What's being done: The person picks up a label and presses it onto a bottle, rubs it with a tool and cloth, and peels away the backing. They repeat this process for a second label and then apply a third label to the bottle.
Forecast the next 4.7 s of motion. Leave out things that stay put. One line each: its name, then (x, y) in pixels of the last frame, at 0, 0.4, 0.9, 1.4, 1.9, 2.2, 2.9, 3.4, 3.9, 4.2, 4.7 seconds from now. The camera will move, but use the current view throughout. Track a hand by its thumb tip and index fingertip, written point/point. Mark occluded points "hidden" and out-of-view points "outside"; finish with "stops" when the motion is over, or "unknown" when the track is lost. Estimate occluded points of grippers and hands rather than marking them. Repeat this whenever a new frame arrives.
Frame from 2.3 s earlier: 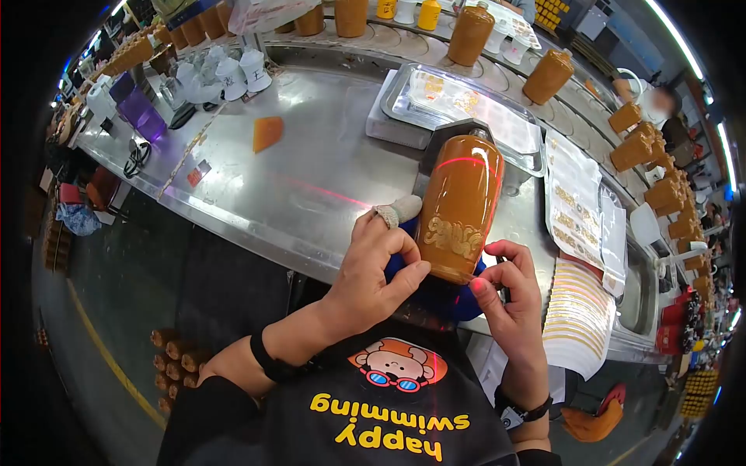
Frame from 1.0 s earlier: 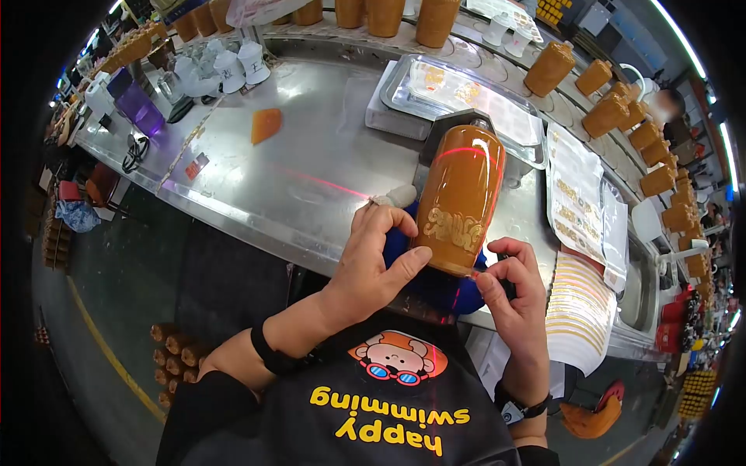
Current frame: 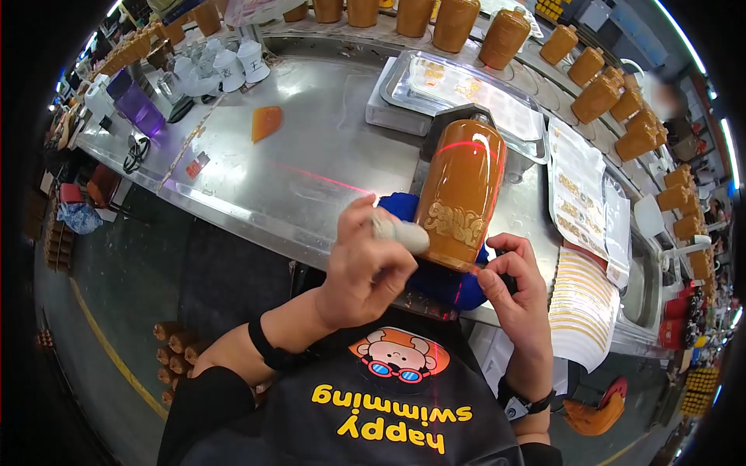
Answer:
thin gold label strip: (450, 263) (458, 263) (473, 268) (460, 265) (461, 264) (460, 263) (466, 267) stops
left hand: (412, 263)/(408, 252) (418, 288)/(424, 289) (438, 290)/(451, 286) (418, 265)/(421, 255) (435, 251)/(422, 201) (440, 248)/(422, 201) (437, 262)/(440, 192) (439, 250)/(438, 188) (442, 256)/(439, 186) stops
right hand: (480, 275)/(487, 278) (492, 269)/(485, 283) (489, 269)/(483, 283) (488, 278)/(494, 282) (484, 275)/(489, 282) (483, 273)/(487, 281) (493, 280)/(499, 286) (498, 282)/(503, 289) (494, 281)/(494, 287) (494, 280)/(496, 287) (497, 284)/(501, 291)

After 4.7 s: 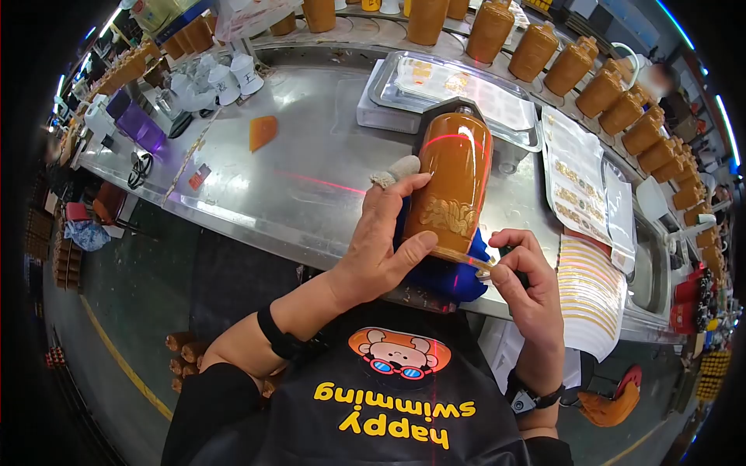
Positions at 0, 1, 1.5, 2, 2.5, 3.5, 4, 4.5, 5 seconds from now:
thin gold label strip: (463, 257) (466, 262) (463, 259) (463, 259) (543, 245) (630, 281) (570, 236) (467, 269) (457, 266)
dark green scraper: (520, 277) (522, 282) (521, 278) (520, 277) (588, 278) hidden hidden (517, 259) (511, 259)
left hand: (436, 241)/(422, 175) (435, 238)/(417, 177) (439, 245)/(415, 176) (435, 246)/(413, 175) (433, 257)/(417, 180) (434, 254)/(408, 182) (436, 261)/(427, 186) (444, 281)/(432, 267) (441, 274)/(433, 260)
right hand: (491, 272)/(496, 279) (492, 280)/(500, 285) (492, 272)/(499, 282) (491, 270)/(498, 278) (568, 265)/(571, 272) (635, 264)/(638, 270) (584, 255)/(592, 253) (476, 279)/(488, 271) (468, 274)/(480, 269)

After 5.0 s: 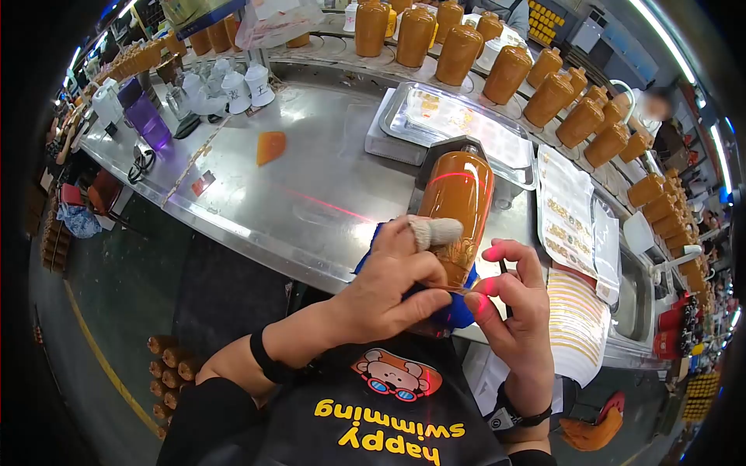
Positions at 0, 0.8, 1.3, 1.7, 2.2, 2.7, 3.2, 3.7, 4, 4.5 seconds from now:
brown ceramic bottle with gold decals: (455, 217) (448, 212) (445, 209) (445, 209) (441, 206) (436, 202) (442, 206) (445, 211) (446, 213) (455, 217)
thin gold label strip: (457, 290) (440, 275) (443, 276) (446, 275) (449, 276) (438, 268) (434, 269) (427, 271) (434, 275) (453, 284)
dark green scraper: (506, 285) (499, 293) (502, 281) (504, 291) (503, 290) (492, 285) (486, 283) (480, 281) (482, 283) (489, 288)
left hand: (442, 296)/(435, 284) (409, 259)/(397, 244) (409, 260)/(398, 232) (413, 258)/(401, 231) unknown
right hand: (467, 298)/(477, 294) (467, 288)/(474, 289) (469, 293)/(478, 294) (475, 295)/(482, 294) (475, 289)/(482, 292) (466, 282)/(471, 283) (473, 277)/(465, 279) (446, 277)/(463, 281) (448, 277)/(463, 281) (461, 292)/(470, 288)

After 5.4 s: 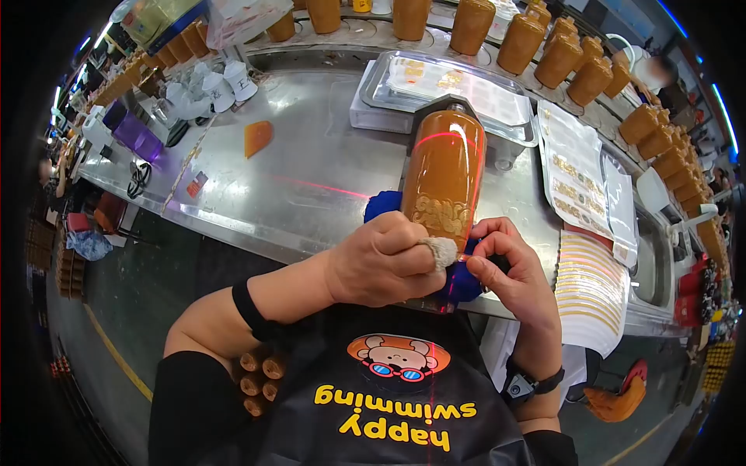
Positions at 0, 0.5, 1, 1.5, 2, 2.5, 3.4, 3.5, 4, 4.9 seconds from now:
dark green scraper: (498, 261) (503, 262) (506, 263) (517, 267) (513, 266) (510, 266) (504, 263) stops
right hand: (467, 266)/(476, 265) (473, 265)/(481, 265) (475, 267)/(483, 265) (484, 271)/(492, 270) (483, 269)/(492, 269) (480, 271)/(492, 272) (476, 267)/(487, 268) (476, 267)/(487, 269) (474, 266)/(485, 268) (470, 270)/(482, 268)

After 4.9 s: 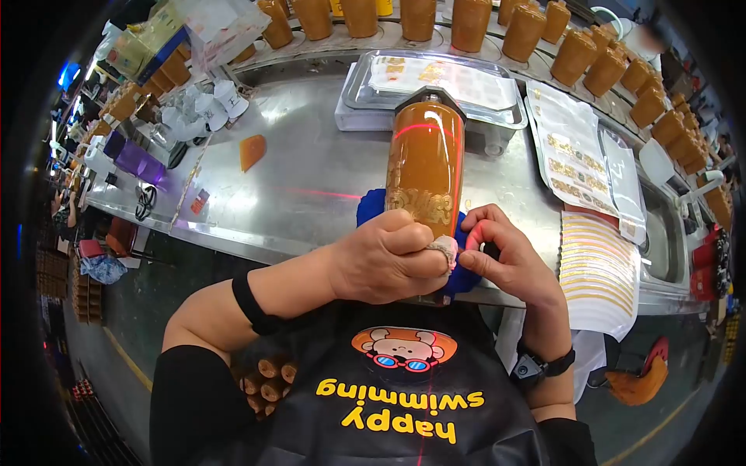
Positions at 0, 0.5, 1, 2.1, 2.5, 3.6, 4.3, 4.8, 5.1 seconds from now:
thin gold label strip: (457, 253) (454, 250) (447, 249) (457, 248) (434, 246) (429, 246) (413, 243) (413, 242) (429, 246)
dark green scraper: (490, 250) (492, 249) (492, 246) (493, 246) (493, 247) (475, 251) stops
left hand: (416, 276)/(432, 276) (414, 275)/(428, 277) (413, 267)/(426, 259) (422, 277)/(437, 279) (419, 248)/(420, 225) (419, 244)/(407, 193) (430, 243)/(414, 185) (432, 240)/(417, 186) (419, 252)/(412, 211)
right hand: (460, 259)/(474, 257) (463, 254)/(475, 256) (461, 251)/(473, 252) (463, 250)/(475, 249) (461, 252)/(473, 249) (448, 264)/(460, 250) stops

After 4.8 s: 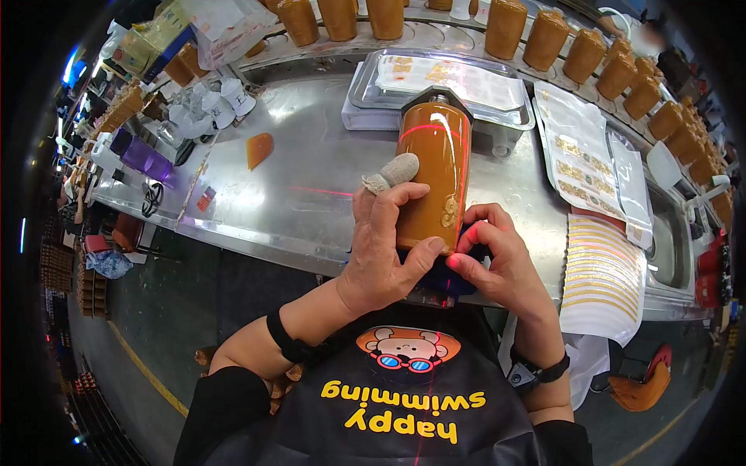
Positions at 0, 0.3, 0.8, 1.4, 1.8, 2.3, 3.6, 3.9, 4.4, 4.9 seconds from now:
thin gold label strip: (417, 243) (433, 248) (441, 249) (438, 249) (438, 248) (437, 248) (418, 247) (414, 244) (422, 246) (414, 243)
dark green scraper: (479, 253) (479, 252) (480, 253) (479, 252) (479, 253) (478, 252) (464, 240) stops
left hand: (436, 242)/(421, 188) (423, 254)/(416, 213) (431, 242)/(423, 209) (426, 250)/(422, 222) (424, 281)/(436, 275) (402, 280)/(413, 271) (415, 254)/(417, 194) (411, 249)/(390, 185) (426, 249)/(406, 176) (423, 255)/(397, 177)
right hand: (451, 264)/(465, 254) (451, 264)/(464, 255) (450, 265)/(464, 254) (451, 264)/(465, 254) (451, 264)/(464, 253) (449, 263)/(463, 253) (462, 216)/(465, 215) (463, 218)/(468, 218) stops

